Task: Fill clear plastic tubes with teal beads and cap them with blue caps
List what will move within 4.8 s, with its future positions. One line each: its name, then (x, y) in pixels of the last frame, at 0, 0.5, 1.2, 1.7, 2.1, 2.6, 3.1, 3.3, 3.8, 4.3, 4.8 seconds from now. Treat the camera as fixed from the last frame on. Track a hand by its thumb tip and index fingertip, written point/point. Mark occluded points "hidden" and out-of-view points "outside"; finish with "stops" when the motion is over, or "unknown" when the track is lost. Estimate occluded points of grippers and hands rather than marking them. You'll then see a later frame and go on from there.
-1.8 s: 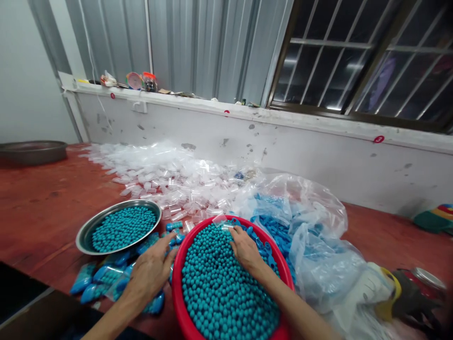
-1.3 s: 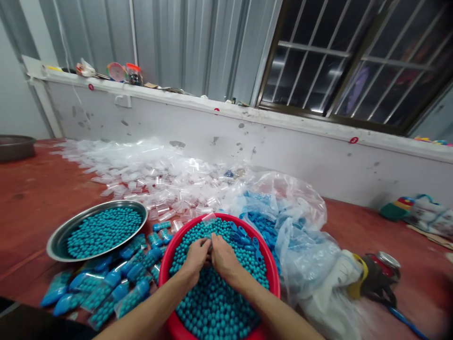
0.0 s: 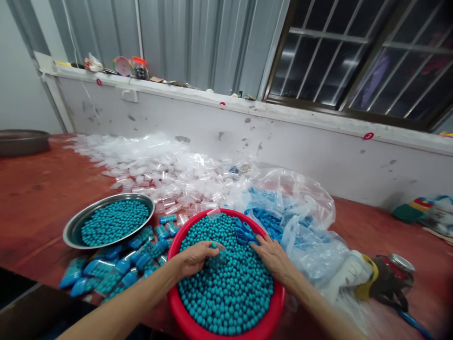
clear plastic tube: (214, 254) (216, 259) (212, 261) (219, 259) (225, 257) (221, 258) (221, 262) (219, 264) (222, 265) (225, 269) (164, 256)
blue cap: hidden hidden (248, 279) (245, 258) (243, 244) (230, 245) (226, 250) (223, 253) (225, 252) (223, 252) (171, 251)
right hand: (256, 249)/(249, 249) (255, 252)/(253, 260) (243, 262)/(243, 264) (243, 262)/(247, 264) (245, 243)/(241, 242) (234, 249)/(224, 242) (232, 252)/(225, 257) (231, 256)/(224, 267) (228, 258)/(225, 242) (218, 279)/(220, 245) (222, 267)/(221, 243)

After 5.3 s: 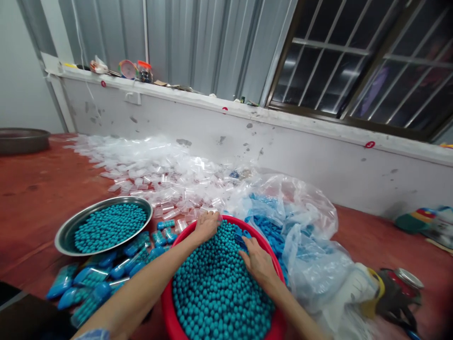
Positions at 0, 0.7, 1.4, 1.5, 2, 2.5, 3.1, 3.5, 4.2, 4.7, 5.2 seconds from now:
clear plastic tube: (214, 217) (220, 234) (227, 260) (227, 264) (225, 266) (226, 272) (226, 283) (226, 280) (228, 282) (226, 282) hidden
blue cap: hidden (239, 242) (237, 249) (233, 250) (229, 252) (230, 258) (234, 271) (229, 268) (227, 263) (225, 262) hidden
left hand: (219, 222)/(220, 217) (234, 269)/(233, 266) (236, 257)/(231, 260) (236, 258)/(232, 259) (232, 258)/(228, 244) (233, 264)/(232, 249) (236, 272)/(236, 262) (233, 271)/(232, 263) (233, 271)/(235, 256) (227, 269)/(232, 261) (144, 275)/(154, 257)
right hand: (241, 251)/(240, 238) (242, 244)/(240, 238) (242, 253)/(234, 249) (240, 254)/(232, 248) (237, 257)/(227, 256) (238, 263)/(234, 277) (240, 274)/(240, 291) (239, 280)/(232, 277) (218, 297)/(225, 255) (216, 294)/(225, 255) (220, 306)/(215, 281)

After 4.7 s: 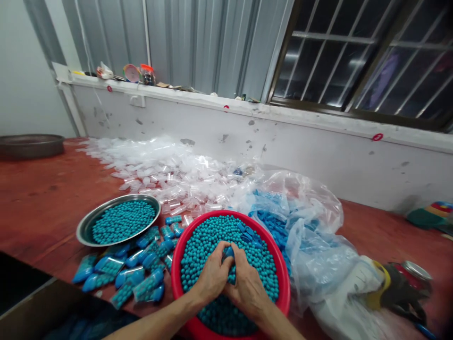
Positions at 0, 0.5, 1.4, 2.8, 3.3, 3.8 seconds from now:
bunch of empty clear tubes: hidden hidden hidden (208, 200) (213, 199) (221, 196)
left hand: (231, 258)/(236, 251) (155, 264)/(164, 248) (155, 274)/(171, 261) (194, 188)/(190, 191) unknown
right hand: (221, 281)/(229, 246) (225, 291)/(220, 270) (207, 251)/(207, 243) (223, 183)/(223, 185) (219, 184)/(218, 187) (227, 188)/(225, 190)

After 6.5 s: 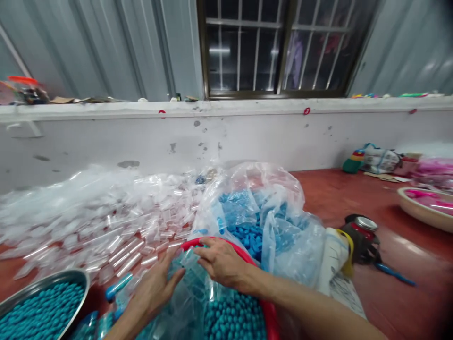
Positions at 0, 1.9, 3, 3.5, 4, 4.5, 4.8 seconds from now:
bunch of empty clear tubes: (183, 293) (171, 307) stops
handful of blue caps: (246, 232) (238, 210) (237, 220) (226, 229) (220, 238) (224, 257) (219, 266)
right hand: (198, 262)/(189, 259) (234, 193)/(232, 192) (240, 204)/(236, 210) (230, 224)/(227, 218) (223, 237)/(223, 230) (256, 256)/(245, 256) (278, 290)/(266, 285)

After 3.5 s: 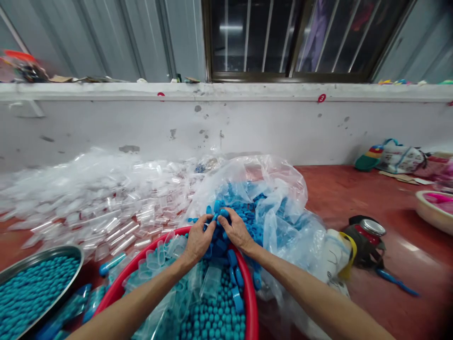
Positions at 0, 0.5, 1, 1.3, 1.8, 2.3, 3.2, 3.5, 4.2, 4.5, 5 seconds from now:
handful of blue caps: (217, 220) (209, 229) (208, 252) (198, 263) stops
clear plastic tube: (211, 281) (211, 281) (211, 281) (211, 281) (211, 281) (222, 296) (178, 333) outside outside outside (195, 330)
left hand: (216, 221)/(217, 218) (212, 250)/(217, 247) (228, 293)/(237, 281) (232, 306)/(240, 298) (184, 325)/(198, 305) (180, 326)/(187, 294) outside outside outside outside/(207, 338) (194, 331)/(199, 315)
right hand: (219, 215)/(219, 209) (211, 228)/(213, 221) (242, 251)/(230, 250) (263, 286)/(252, 280) (260, 249)/(251, 243) (217, 298)/(215, 279) outside outside (239, 299)/(226, 299) (227, 298)/(218, 307) (206, 295)/(197, 283)

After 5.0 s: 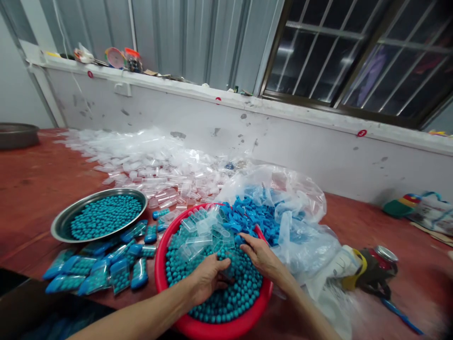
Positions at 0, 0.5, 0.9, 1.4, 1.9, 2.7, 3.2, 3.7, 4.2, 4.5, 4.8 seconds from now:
clear plastic tube: (226, 267) (227, 263) (225, 260) (223, 264) (223, 265) (223, 271) (224, 270) (223, 273) (164, 240) (147, 237) hidden
blue cap: (239, 241) (231, 248) (232, 250) (228, 253) (228, 253) (220, 255) (225, 253) (223, 255) (172, 230) (153, 228) hidden
left hand: (234, 259)/(232, 258) (238, 261)/(235, 260) (231, 259)/(225, 241) (229, 259)/(230, 248) (230, 257)/(231, 247) (229, 256)/(232, 248) (227, 260)/(229, 242) (228, 259)/(229, 252) (174, 235)/(175, 223) (155, 228)/(154, 215) (193, 256)/(196, 234)
right hand: (242, 245)/(235, 236) (237, 249)/(228, 248) (239, 252)/(229, 259) (233, 256)/(222, 255) (240, 253)/(236, 238) (217, 285)/(220, 233) (222, 288)/(225, 240) (212, 283)/(224, 247) (234, 261)/(230, 248) (230, 252)/(219, 240) (222, 251)/(215, 242)

